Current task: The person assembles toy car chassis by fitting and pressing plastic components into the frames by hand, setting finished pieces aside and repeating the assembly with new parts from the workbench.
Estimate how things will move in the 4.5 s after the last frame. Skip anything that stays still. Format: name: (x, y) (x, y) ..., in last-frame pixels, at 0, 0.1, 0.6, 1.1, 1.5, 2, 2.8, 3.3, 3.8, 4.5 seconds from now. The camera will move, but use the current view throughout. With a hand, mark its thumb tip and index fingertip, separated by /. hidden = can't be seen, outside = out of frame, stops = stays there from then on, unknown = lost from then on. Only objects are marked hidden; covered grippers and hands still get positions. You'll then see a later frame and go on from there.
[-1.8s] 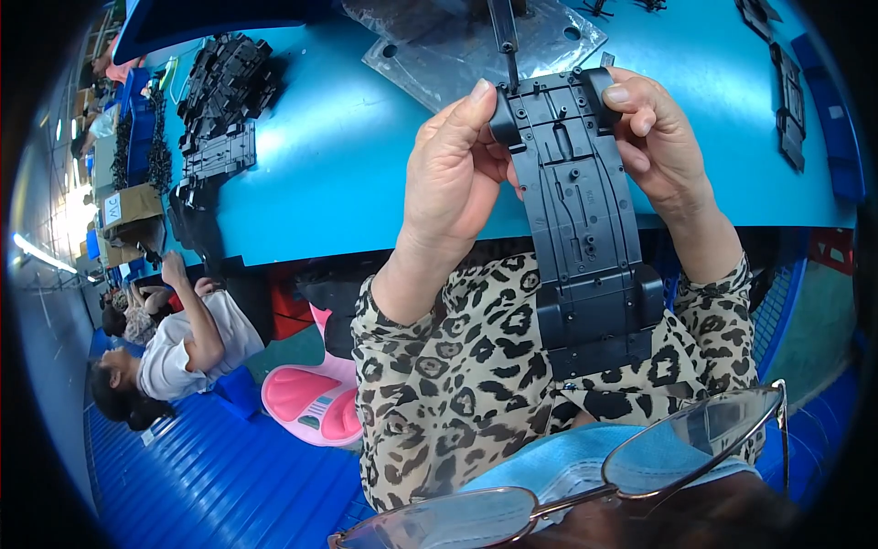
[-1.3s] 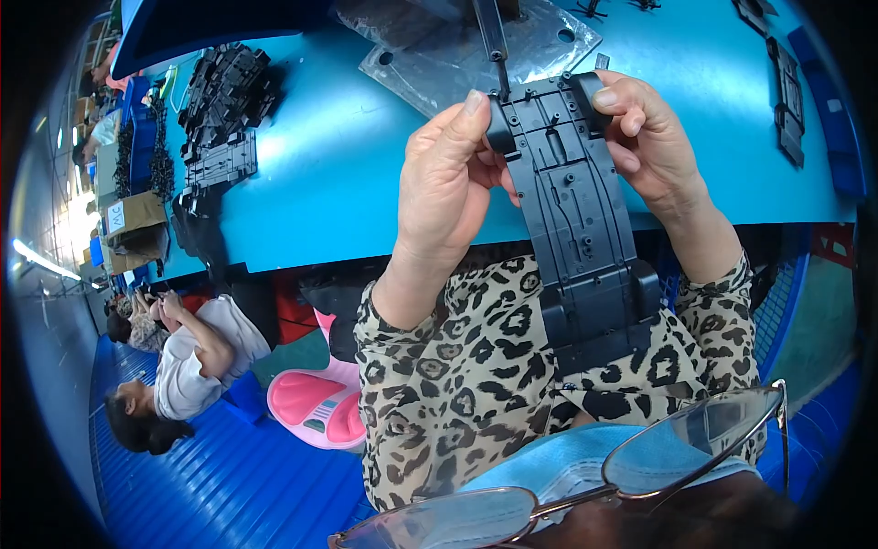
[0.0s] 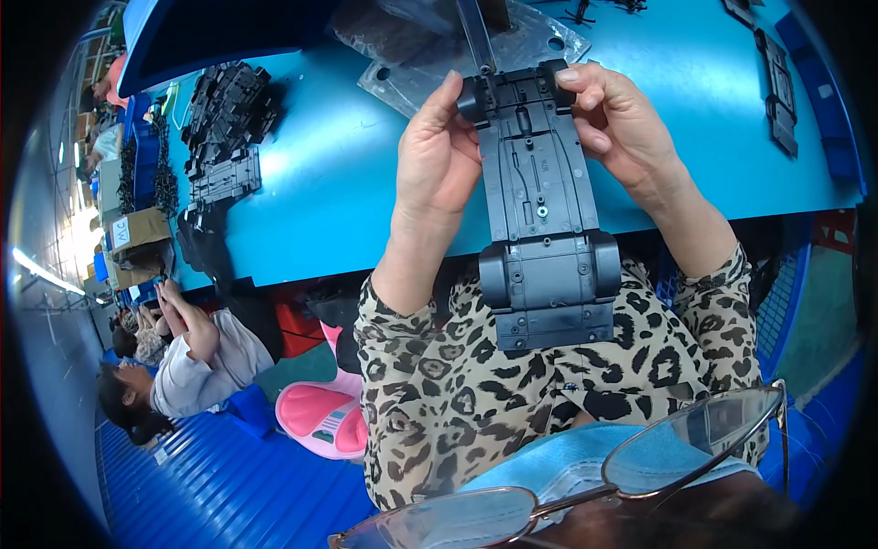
black toy car chassis: (539, 196) (547, 201) (528, 185) (542, 194) (554, 203) (518, 181) (548, 201) (547, 211) (561, 175) (547, 192)
left hand: (444, 73)/(474, 74) (449, 76)/(480, 77) (444, 74)/(472, 70) (446, 73)/(480, 68) (454, 74)/(488, 70) (433, 72)/(463, 65) (448, 72)/(481, 82) (461, 66)/(486, 91) (473, 70)/(506, 98) (466, 103)/(492, 121)
right hand: (573, 81)/(569, 90) (582, 81)/(575, 90) (569, 75)/(572, 92) (586, 76)/(579, 85) (595, 81)/(594, 97) (561, 70)/(576, 93) (587, 77)/(604, 110) (605, 82)/(593, 84) (612, 76)/(605, 66) (596, 76)/(583, 71)

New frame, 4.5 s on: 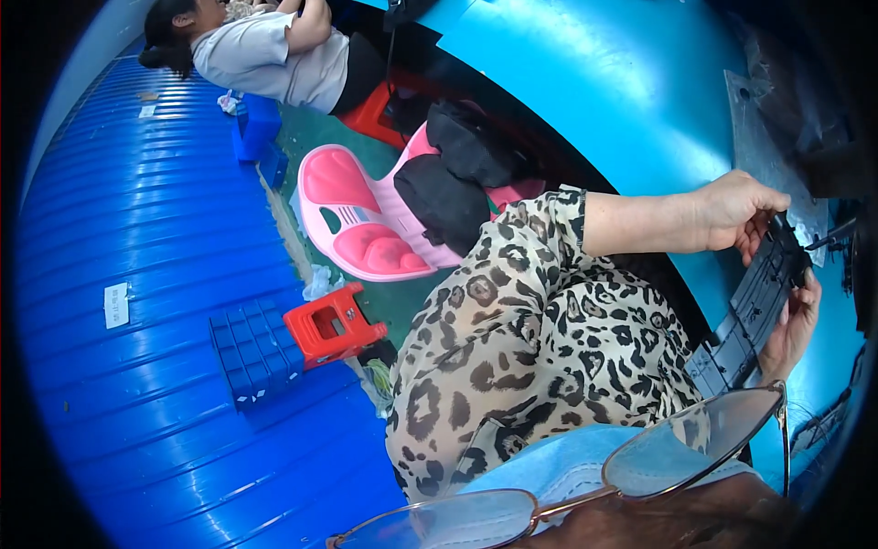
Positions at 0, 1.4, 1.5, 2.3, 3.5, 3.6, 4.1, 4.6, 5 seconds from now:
black toy car chassis: (757, 302) outside outside outside stops
black toy car chassis: (820, 425) (820, 425) (820, 425) hidden (697, 317) (704, 327) (727, 323) (727, 338) (732, 342)
small black plastic axle piece: hidden hidden hidden hidden hidden (839, 253) (823, 286) (767, 285) (775, 284)
left hand: (782, 200)/(777, 226) outside outside (715, 136)/(725, 142) (734, 234)/(737, 232) (735, 268)/(743, 250) (748, 286)/(761, 262) (753, 294)/(768, 272) (758, 304)/(772, 276)
right hand: (809, 283)/(808, 270) (785, 275)/(776, 259) (785, 275)/(777, 260) (817, 402)/(824, 419) (832, 266)/(837, 252) (830, 266)/(834, 259) (818, 312)/(834, 287) (767, 315)/(780, 300) (778, 314)/(791, 300)

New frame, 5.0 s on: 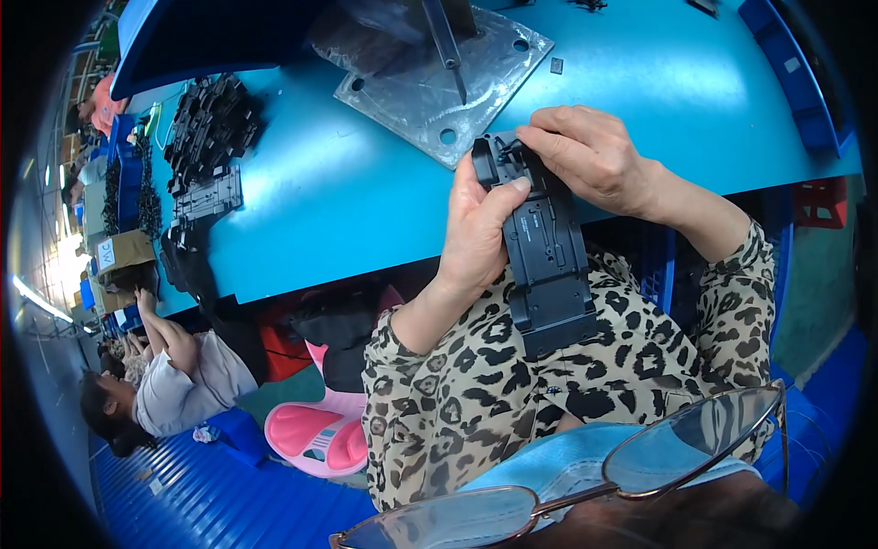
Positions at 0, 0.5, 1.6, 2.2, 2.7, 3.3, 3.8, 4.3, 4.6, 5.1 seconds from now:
black toy car chassis: (540, 239) (537, 240) (531, 246) (513, 239) (516, 223) (520, 222) (518, 214) stops
left hand: (525, 183)/(511, 145) (530, 190)/(511, 149) (530, 199)/(512, 157) (491, 178)/(490, 159) (485, 164)/(482, 149) (493, 166)/(492, 148) stops
right hand: (551, 153)/(535, 134) (546, 163)/(527, 146) (524, 179)/(513, 158) (536, 155)/(520, 131) (528, 159)/(514, 141) (536, 157)/(527, 144) (542, 167)/(533, 149) (545, 172)/(534, 148) (543, 172)/(534, 150) (538, 173)/(529, 155)

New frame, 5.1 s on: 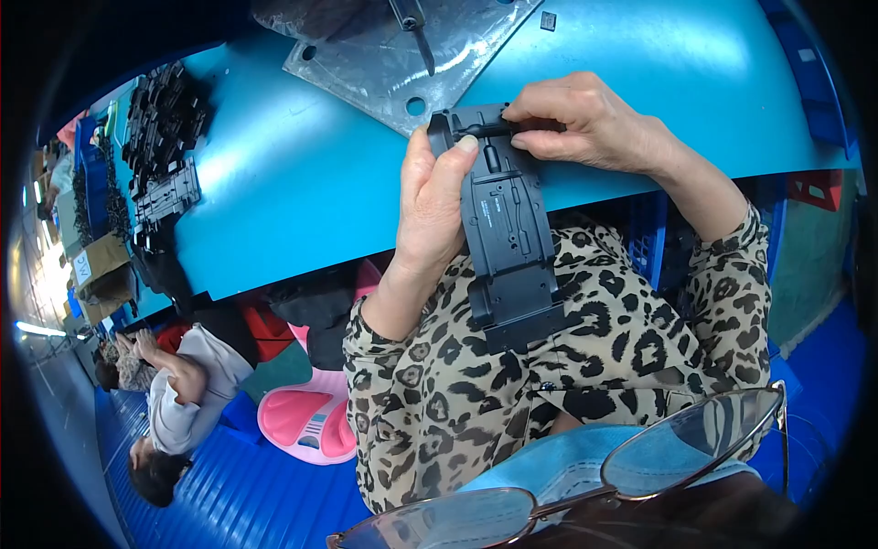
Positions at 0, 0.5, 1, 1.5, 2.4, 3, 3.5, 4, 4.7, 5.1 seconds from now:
black toy car chassis: (503, 222) (533, 207) (581, 157) (540, 169) (468, 218) (458, 214) (456, 215) (454, 213) stops
left hand: (471, 142)/(472, 120) (478, 123)/(479, 101) (487, 128)/(495, 92) (448, 127)/(473, 127) (356, 129)/(365, 121) (342, 105)/(358, 104) (342, 103)/(353, 101) (341, 103)/(361, 99) stops
right hand: (527, 143)/(516, 122) (518, 151)/(506, 106) (545, 130)/(526, 103) (525, 72)/(512, 110) (484, 75)/(507, 101) (475, 66)/(515, 90) (475, 67)/(494, 89) stops

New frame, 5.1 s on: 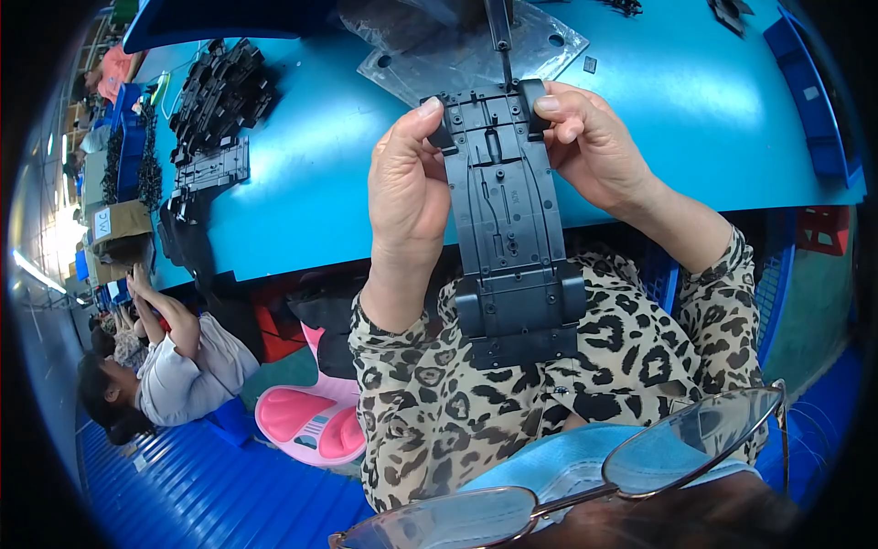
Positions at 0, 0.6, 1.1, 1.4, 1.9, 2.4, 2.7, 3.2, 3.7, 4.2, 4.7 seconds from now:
black toy car chassis: (503, 215) (502, 216) (501, 215) (498, 215) (493, 219) (499, 220) (493, 209) (478, 188) (467, 175) stops
left hand: (428, 107)/(442, 109) (427, 106)/(443, 106) (425, 107)/(438, 107) (423, 107)/(437, 105) (422, 103)/(440, 102) (425, 103)/(441, 104) (430, 105)/(443, 106) (432, 77)/(443, 81) (431, 60)/(446, 62) (428, 54)/(453, 54) (427, 54)/(454, 54)
right hand: (541, 103)/(546, 118) (544, 104)/(547, 118) (540, 103)/(537, 114) (541, 104)/(544, 117) (539, 105)/(546, 117) (546, 105)/(550, 118) (534, 108)/(551, 128) (535, 91)/(562, 107) (535, 81)/(561, 94) stops

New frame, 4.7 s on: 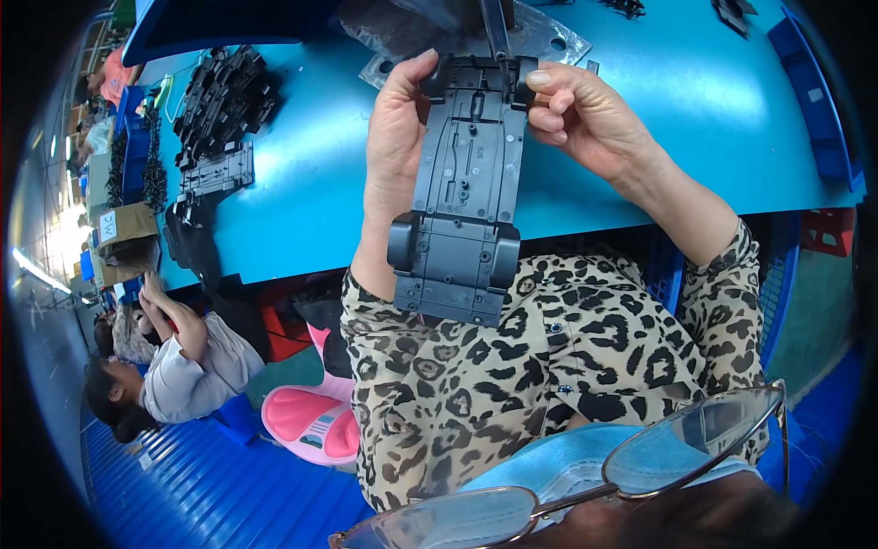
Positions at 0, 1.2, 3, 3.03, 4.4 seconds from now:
black toy car chassis: (466, 178) (468, 180) (472, 185) (472, 185) (576, 212)
left hand: (429, 58)/(456, 57) (432, 57)/(465, 56) (430, 58)/(464, 60) (431, 58)/(465, 60) (468, 107)/(495, 105)
right hand: (537, 82)/(569, 100) (537, 87)/(562, 98) (546, 86)/(584, 104) (547, 85)/(585, 104) (597, 87)/(620, 113)

